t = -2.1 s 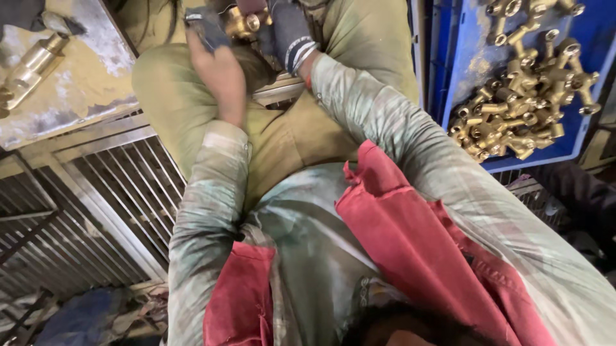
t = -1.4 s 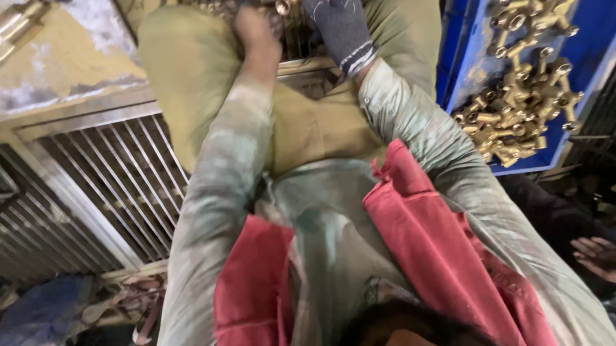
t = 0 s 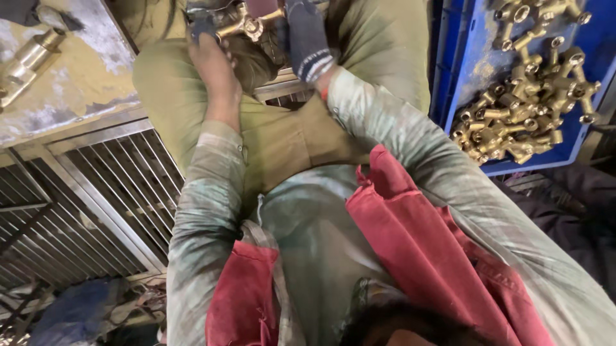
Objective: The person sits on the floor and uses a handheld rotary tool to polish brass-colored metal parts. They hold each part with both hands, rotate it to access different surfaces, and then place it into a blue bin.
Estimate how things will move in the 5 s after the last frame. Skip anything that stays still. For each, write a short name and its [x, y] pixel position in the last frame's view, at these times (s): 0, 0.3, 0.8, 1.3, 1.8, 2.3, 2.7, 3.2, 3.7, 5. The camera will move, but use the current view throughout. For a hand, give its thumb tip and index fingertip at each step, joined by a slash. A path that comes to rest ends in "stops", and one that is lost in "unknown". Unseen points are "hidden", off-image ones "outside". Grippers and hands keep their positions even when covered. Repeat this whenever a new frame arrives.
brass cross-shaped pipe fitting: [251, 26] [266, 25] [274, 16] [270, 39] [249, 20] [260, 28] [269, 12] [314, 15] [296, 47] [281, 23]
left hand: [206, 33]/[204, 22] [252, 37]/[234, 18] [228, 30]/[228, 18] [253, 21]/[268, 27] [203, 21]/[204, 7] [230, 44]/[221, 29] [230, 16]/[241, 18] [237, 26]/[248, 22] [266, 70]/[275, 33] [252, 32]/[253, 21]
right hand: [290, 0]/[282, 15] outside/[270, 7] [304, 4]/[301, 22] [274, 51]/[277, 34] [280, 18]/[285, 13] [276, 38]/[282, 32] [296, 36]/[301, 22] [336, 32]/[328, 30] [295, 69]/[300, 16] [289, 44]/[285, 23]

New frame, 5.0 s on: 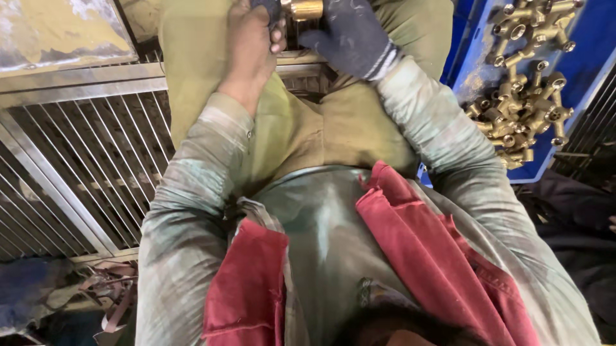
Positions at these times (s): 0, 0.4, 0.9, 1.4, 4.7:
left hand: [268, 13]/[271, 2] [266, 25]/[269, 8] [267, 12]/[272, 5] [265, 18]/[269, 10] [257, 19]/[262, 5]
right hand: [310, 32]/[309, 10] [299, 29]/[296, 4] [308, 15]/[304, 5] unknown

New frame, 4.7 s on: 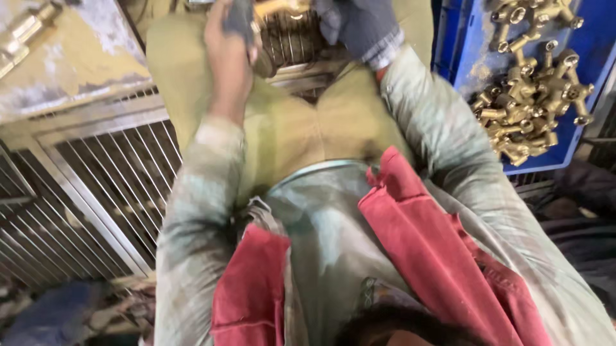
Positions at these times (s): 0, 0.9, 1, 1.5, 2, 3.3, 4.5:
brass cross-shaped pipe fitting: [286, 5] outside [290, 2] [291, 2] outside [291, 46] [269, 19]
left hand: [240, 25]/[244, 11] [252, 22]/outside [246, 22]/outside outside/[248, 4] [237, 24]/outside [225, 28]/[238, 28] [228, 21]/[231, 8]
right hand: [321, 13]/outside [321, 9]/outside [320, 20]/[309, 9] outside/[317, 8] outside [337, 74]/[338, 29] [308, 18]/[308, 17]

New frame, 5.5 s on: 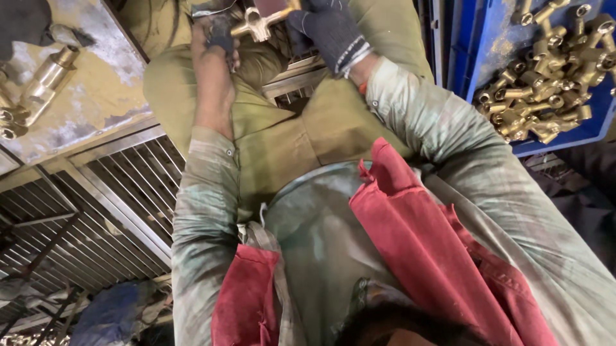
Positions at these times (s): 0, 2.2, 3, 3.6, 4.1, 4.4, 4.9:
brass cross-shaped pipe fitting: [256, 24] [272, 28] [252, 44] outside outside outside [277, 27]
left hand: [222, 44]/[212, 15] [233, 64]/[203, 37] [207, 63]/[187, 41] outside outside outside [246, 25]/[247, 25]

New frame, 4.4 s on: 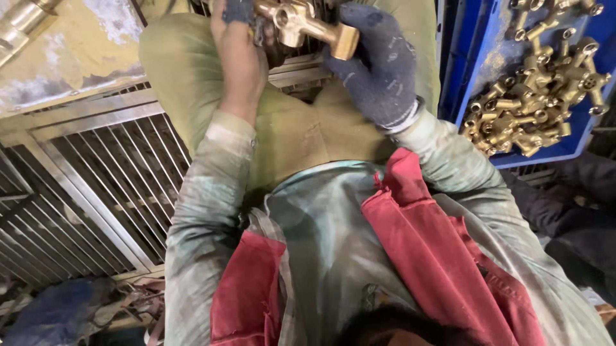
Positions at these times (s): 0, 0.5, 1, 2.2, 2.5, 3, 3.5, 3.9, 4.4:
brass cross-shaped pipe fitting: [294, 21] [287, 45] [274, 40] [258, 27] [297, 27] [284, 22] [282, 42] [288, 21] [301, 30]
left hand: [244, 9]/outside [254, 37]/[254, 37] [235, 41]/[241, 37] [219, 34]/[215, 17] [259, 48]/[232, 18] [274, 64]/[253, 25] [257, 55]/[243, 41] [255, 44]/[228, 7] [253, 41]/[241, 11]
right hand: [336, 61]/[348, 17] [307, 68]/[323, 32] [313, 33]/[314, 42] unknown

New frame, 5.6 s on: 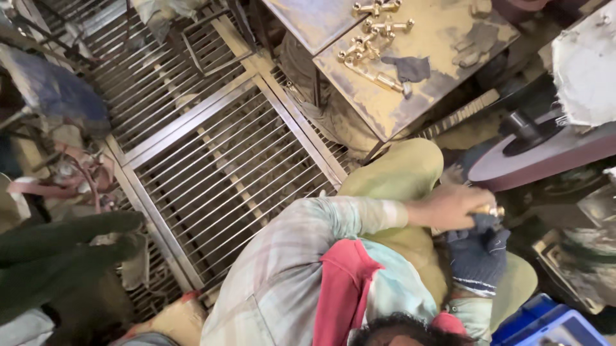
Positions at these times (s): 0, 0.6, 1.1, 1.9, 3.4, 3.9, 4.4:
brass cross-shaped pipe fitting: [489, 210] [488, 201] [497, 190] [474, 166] hidden hidden hidden
left hand: [473, 219]/[492, 203] [438, 179]/[458, 171] [466, 174]/[491, 165] [448, 154]/[461, 148] [407, 79]/[411, 80] [412, 90]/[420, 87] [432, 128]/[446, 115]
right hand: [508, 230]/[485, 222] [482, 214]/[489, 200] [490, 206]/[516, 198] [473, 183]/[479, 185] unknown

